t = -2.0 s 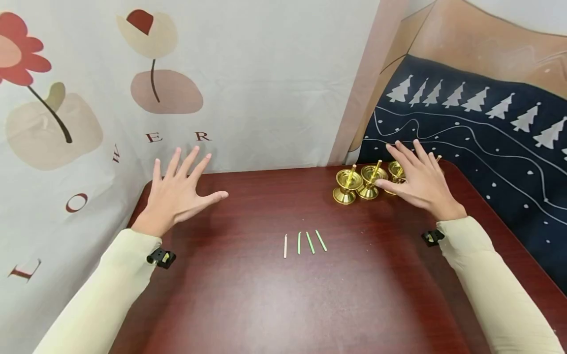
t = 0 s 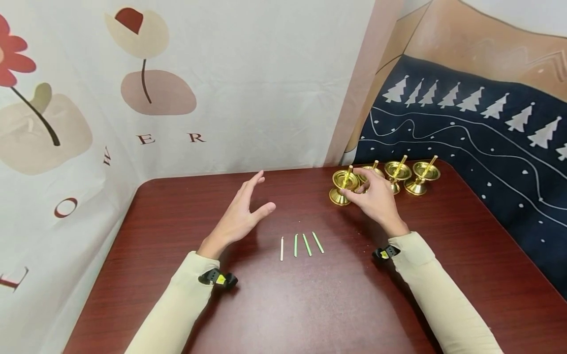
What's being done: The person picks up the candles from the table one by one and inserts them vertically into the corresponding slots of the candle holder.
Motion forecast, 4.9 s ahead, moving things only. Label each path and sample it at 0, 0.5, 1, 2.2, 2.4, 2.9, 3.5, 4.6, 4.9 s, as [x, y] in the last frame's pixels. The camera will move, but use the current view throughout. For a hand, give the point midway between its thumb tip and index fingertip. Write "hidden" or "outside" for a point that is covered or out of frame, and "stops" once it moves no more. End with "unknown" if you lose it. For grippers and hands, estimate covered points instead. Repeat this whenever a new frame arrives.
gold candle holder: [344, 186] [342, 186] [334, 188] [298, 199] [294, 201] [284, 205] [276, 207] stops
left hand: [261, 187] [265, 191] [267, 191] [275, 191] [274, 193] [277, 198] [271, 203] stops
right hand: [341, 180] [341, 180] [333, 183] [303, 194] [299, 196] [291, 203] [277, 241] [276, 253] [280, 251]

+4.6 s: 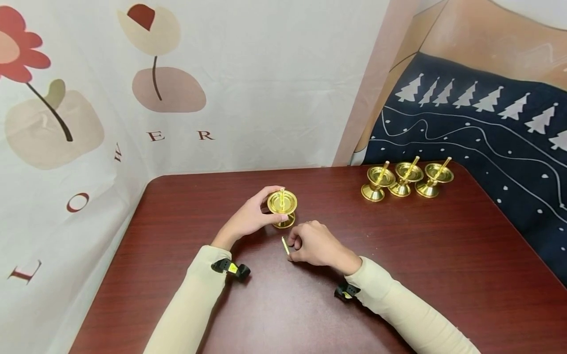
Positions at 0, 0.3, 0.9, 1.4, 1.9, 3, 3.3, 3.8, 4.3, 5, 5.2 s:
pale yellow candle: [286, 247] [283, 258] [283, 257] [288, 245] [289, 224] [284, 180] [284, 180] [282, 181] [282, 182] stops
right hand: [283, 253] [287, 251] [286, 259] [292, 252] [289, 232] [278, 187] [277, 187] [276, 187] [277, 188] [278, 189] [289, 191]

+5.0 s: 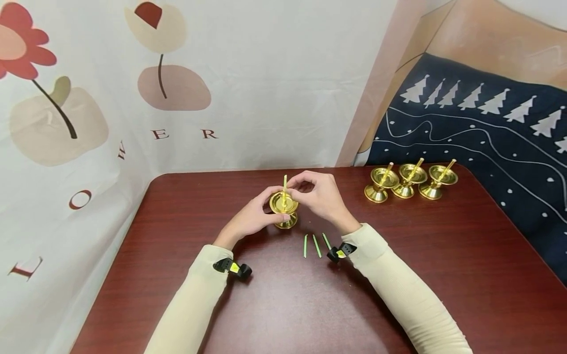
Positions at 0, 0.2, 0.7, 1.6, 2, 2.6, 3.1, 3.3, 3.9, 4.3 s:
gold candle holder: [284, 208] [283, 208] [274, 208] [247, 208] stops
gold candle holder: [381, 184] [381, 184] [381, 184] [382, 183] [382, 183] [374, 185] [362, 189] [356, 190] [337, 195] [325, 197]
pale yellow candle: [285, 183] [282, 182] [272, 183] [240, 182] stops
left hand: [280, 203] [276, 204] [267, 205] [241, 203] [238, 203] [245, 235] [277, 222] [284, 213] [296, 200] [298, 200]
right hand: [282, 189] [293, 191] [337, 194] [383, 179] [383, 178] [375, 181] [363, 185] [356, 186] [336, 191] [324, 193]

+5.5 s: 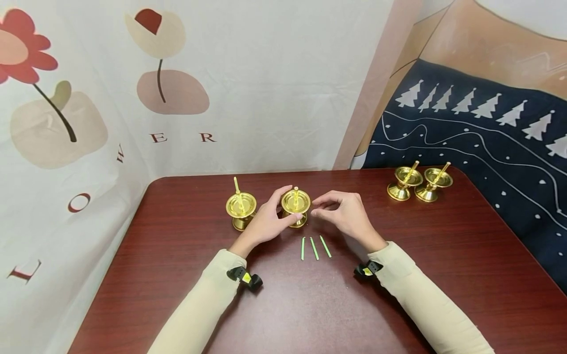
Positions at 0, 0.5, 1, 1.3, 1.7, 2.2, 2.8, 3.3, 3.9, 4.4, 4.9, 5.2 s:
green candle: [325, 247] [325, 247] [324, 245] [325, 244] [324, 243] [323, 245] [314, 220] [304, 200] [296, 177] [292, 177] stops
right hand: [305, 209] [314, 235] [320, 251] [321, 251] [323, 250] [328, 245] [316, 228] [299, 209] [287, 185] [282, 185] stops

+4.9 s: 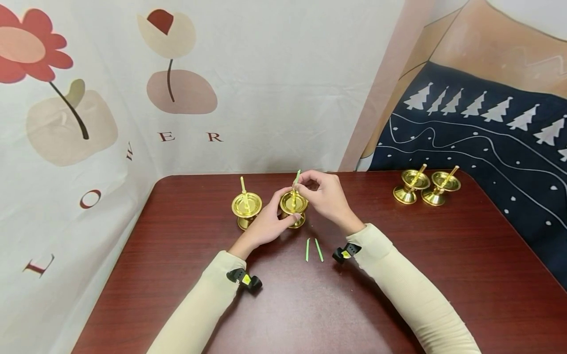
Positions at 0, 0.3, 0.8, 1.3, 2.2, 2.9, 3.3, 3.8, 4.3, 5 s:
gold candle holder: [294, 207] [294, 208] [294, 207] [294, 207] [294, 208] [289, 207] [286, 207] [281, 206] stops
gold candle holder: [411, 185] [411, 185] [411, 185] [411, 185] [411, 185] [411, 185] [411, 185] [411, 184] [411, 184] [392, 189]
green candle: [298, 178] [297, 179] [297, 180] [296, 179] [296, 181] [289, 182] [285, 181] [279, 180] stops
left hand: [288, 202] [288, 202] [289, 201] [289, 201] [289, 201] [283, 202] [279, 201] [273, 200] [268, 206] [287, 228]
right hand: [289, 186] [289, 187] [290, 187] [290, 187] [289, 188] [323, 205] [355, 208] [407, 184] [413, 178] [391, 183]

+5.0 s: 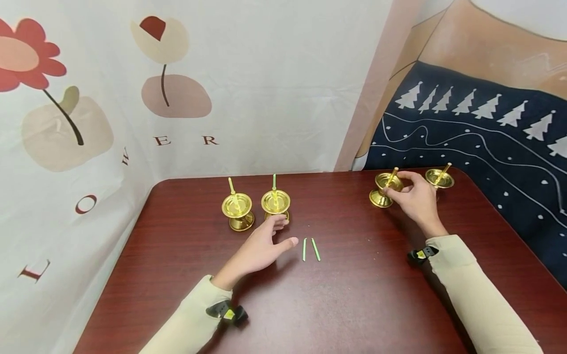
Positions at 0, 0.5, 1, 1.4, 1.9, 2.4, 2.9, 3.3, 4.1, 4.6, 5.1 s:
gold candle holder: [385, 187] [364, 194] [346, 199] [335, 203] [323, 205] stops
green candle: [305, 250] [305, 250] [305, 250] [305, 250] [305, 250] [305, 250] [304, 248] [304, 246] [305, 255] [318, 236] [327, 196]
left hand: [283, 228] [304, 224] [316, 213] [316, 203] [312, 200] stops
right hand: [385, 182] [362, 189] [343, 195] [330, 198] [322, 201] [322, 216] [298, 253] [298, 253] [306, 257] [320, 242] [322, 204]

